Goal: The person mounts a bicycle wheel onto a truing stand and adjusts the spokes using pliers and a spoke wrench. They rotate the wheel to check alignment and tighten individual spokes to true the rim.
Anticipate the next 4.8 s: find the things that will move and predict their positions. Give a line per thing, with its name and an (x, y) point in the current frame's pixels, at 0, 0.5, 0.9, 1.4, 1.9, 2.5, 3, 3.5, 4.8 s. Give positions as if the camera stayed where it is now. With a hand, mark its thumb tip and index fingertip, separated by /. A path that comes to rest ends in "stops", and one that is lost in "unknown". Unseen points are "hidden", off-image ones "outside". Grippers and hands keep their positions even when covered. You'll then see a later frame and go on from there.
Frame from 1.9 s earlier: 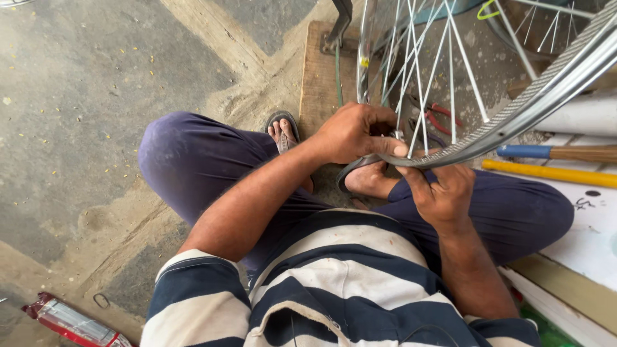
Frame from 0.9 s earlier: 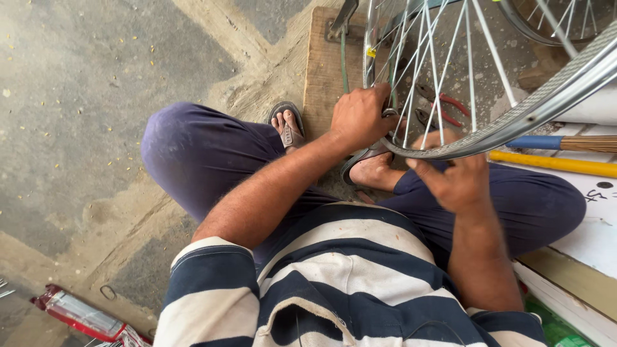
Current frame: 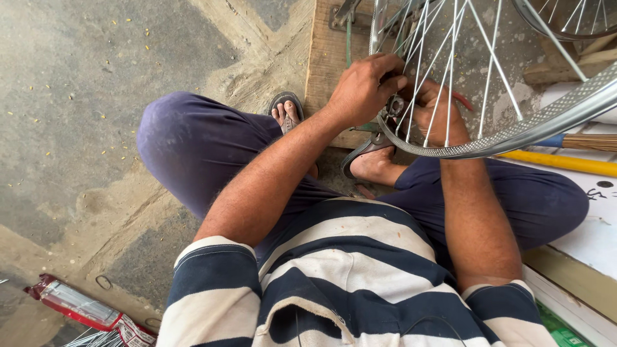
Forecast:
silver spoked bicycle wheel: (482, 66) (478, 65) (479, 66) (480, 69) (476, 68) (475, 72) outside outside (470, 105)
left hand: (402, 80)/(399, 71) (401, 80)/(400, 68) (399, 80)/(398, 69) (399, 61)/(390, 48) (396, 77)/(396, 64) (398, 74)/(397, 62) (414, 89)/(406, 72) (408, 196)/(412, 179) (404, 95)/(391, 62)
right hand: (395, 104)/(392, 87) (393, 108)/(389, 88) (390, 117)/(395, 86) (388, 116)/(386, 95) (401, 104)/(398, 85) (384, 112)/(389, 94) (402, 81)/(403, 62) (424, 127)/(426, 117) (402, 117)/(401, 104)

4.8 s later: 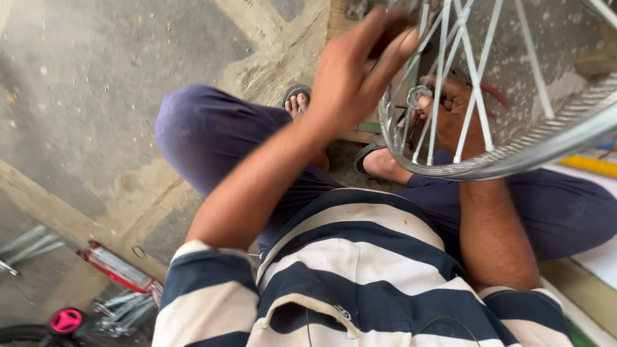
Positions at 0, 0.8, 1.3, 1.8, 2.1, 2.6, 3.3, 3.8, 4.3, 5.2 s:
silver spoked bicycle wheel: (487, 77) (496, 74) (505, 73) (498, 77) (501, 75) (499, 73) (506, 55) (511, 48) (510, 56) (507, 59)
small round metal spoke wrench: (419, 97) (404, 96) (407, 95) (411, 94) (413, 93) (406, 97) hidden hidden (412, 94) hidden
left hand: (412, 67)/(403, 35) (421, 63)/(410, 24) (431, 67)/(417, 30) (428, 62)/(417, 32) (416, 65)/(415, 53) (411, 68)/(412, 52) (412, 110)/(406, 73) (424, 66)/(408, 20) (426, 75)/(417, 30) (426, 73)/(416, 33)
right hand: (421, 98)/(422, 85) (402, 94)/(399, 79) (396, 106)/(404, 72) (398, 113)/(406, 90) (421, 95)/(421, 81) (399, 105)/(406, 84) (409, 125)/(415, 112) (407, 108)/(408, 82) (408, 105)/(414, 79) (418, 100)/(429, 84)

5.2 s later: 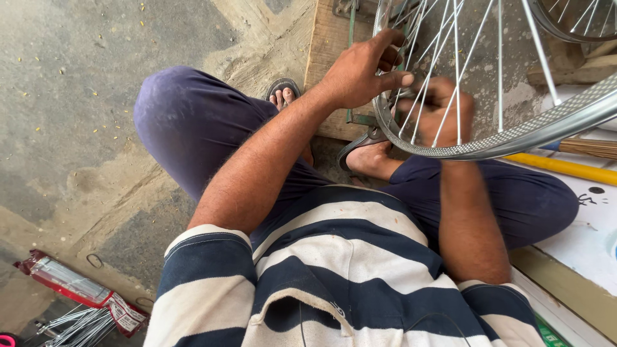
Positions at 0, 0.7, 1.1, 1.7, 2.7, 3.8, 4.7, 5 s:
silver spoked bicycle wheel: (482, 67) (487, 54) outside outside (465, 92) (460, 98) (488, 88) (458, 100)
small round metal spoke wrench: hidden (390, 87) (401, 88) (416, 90) hidden hidden hidden hidden
left hand: (409, 76)/(400, 36) (392, 101)/(397, 77) (382, 87)/(376, 66) (470, 146)/(464, 116) (365, 155)/(376, 134) (360, 154)/(368, 129) (418, 195)/(413, 153) (362, 147)/(370, 126)
right hand: (401, 102)/(413, 87) (397, 103)/(401, 87) (393, 73)/(393, 62) (420, 90)/(426, 78) (398, 107)/(390, 112) (391, 109)/(386, 111) (391, 125)/(391, 114) (389, 107)/(381, 120)

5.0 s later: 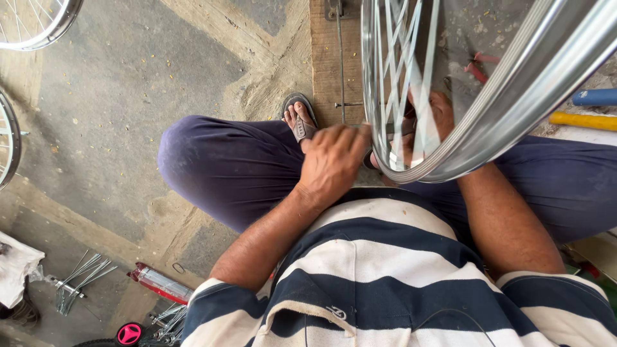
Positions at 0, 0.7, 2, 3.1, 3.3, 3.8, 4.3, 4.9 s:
silver spoked bicycle wheel: (463, 75) (443, 64) (452, 43) (463, 28) (462, 29) (457, 30) (459, 29) (465, 26)
small round metal spoke wrench: hidden (416, 75) (375, 80) (383, 80) hidden hidden hidden (385, 83)
left hand: (368, 148)/(369, 127) (368, 148)/(364, 125) (374, 52)/(371, 37) (387, 64)/(363, 8) (385, 64)/(364, 7) (386, 66)/(365, 8) (386, 68)/(367, 7) (377, 52)/(378, 38)
right hand: (407, 91)/(404, 104) (411, 83)/(409, 79) (380, 89)/(374, 74) (387, 72)/(382, 61) (372, 80)/(371, 66) (379, 89)/(372, 75) (359, 86)/(360, 67) (380, 81)/(375, 64)

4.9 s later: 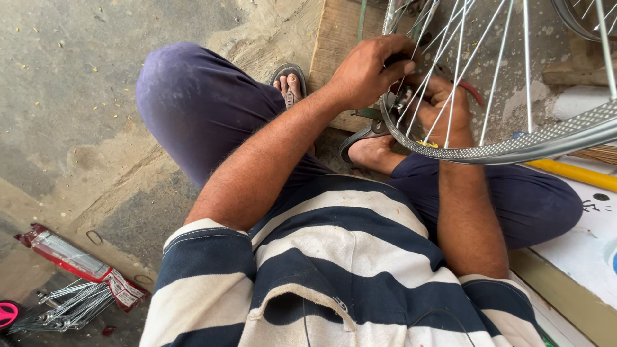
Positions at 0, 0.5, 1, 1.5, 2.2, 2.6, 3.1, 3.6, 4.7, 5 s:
silver spoked bicycle wheel: (492, 72) (501, 41) outside outside (492, 88) (490, 82) stops
small round metal spoke wrench: (405, 98) (400, 87) hidden hidden (438, 100) (410, 97) (398, 91) hidden hidden (405, 118)
left hand: (409, 67)/(411, 55) (396, 104)/(398, 81) (398, 77)/(396, 55) (442, 162)/(448, 129) (385, 163)/(397, 139) (421, 58)/(402, 21) (421, 64)/(407, 18) (423, 61)/(409, 17) (428, 65)/(414, 20) (437, 66)/(418, 20)
right hand: (401, 95)/(401, 78) (415, 96)/(414, 84) (393, 83)/(399, 69) (434, 98)/(446, 85) (434, 97)/(435, 87) (415, 98)/(416, 78) (402, 94)/(402, 75) (393, 90)/(396, 66) (390, 101)/(397, 66) (406, 123)/(400, 99)

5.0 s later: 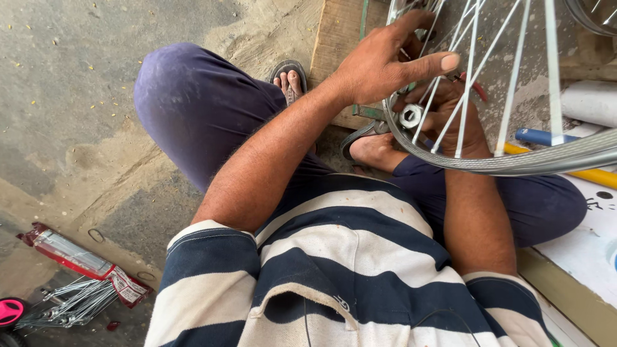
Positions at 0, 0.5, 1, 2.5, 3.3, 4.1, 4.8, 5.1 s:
small round metal spoke wrench: (412, 116) (414, 82) (399, 93) (401, 89) hidden (410, 110) (405, 98) (403, 93)
left hand: (445, 65)/(427, 17) (419, 53)/(418, 41) (415, 64)/(413, 53) (410, 96)/(405, 57) (431, 73)/(423, 28) (440, 87)/(425, 43) (431, 82)/(420, 37) (422, 51)/(421, 38)
right hand: (413, 121)/(406, 97) (415, 84)/(414, 72) (401, 96)/(402, 79) (410, 106)/(415, 74) (402, 96)/(414, 73) (409, 110)/(409, 85) (384, 103)/(404, 75) (408, 93)/(408, 76)

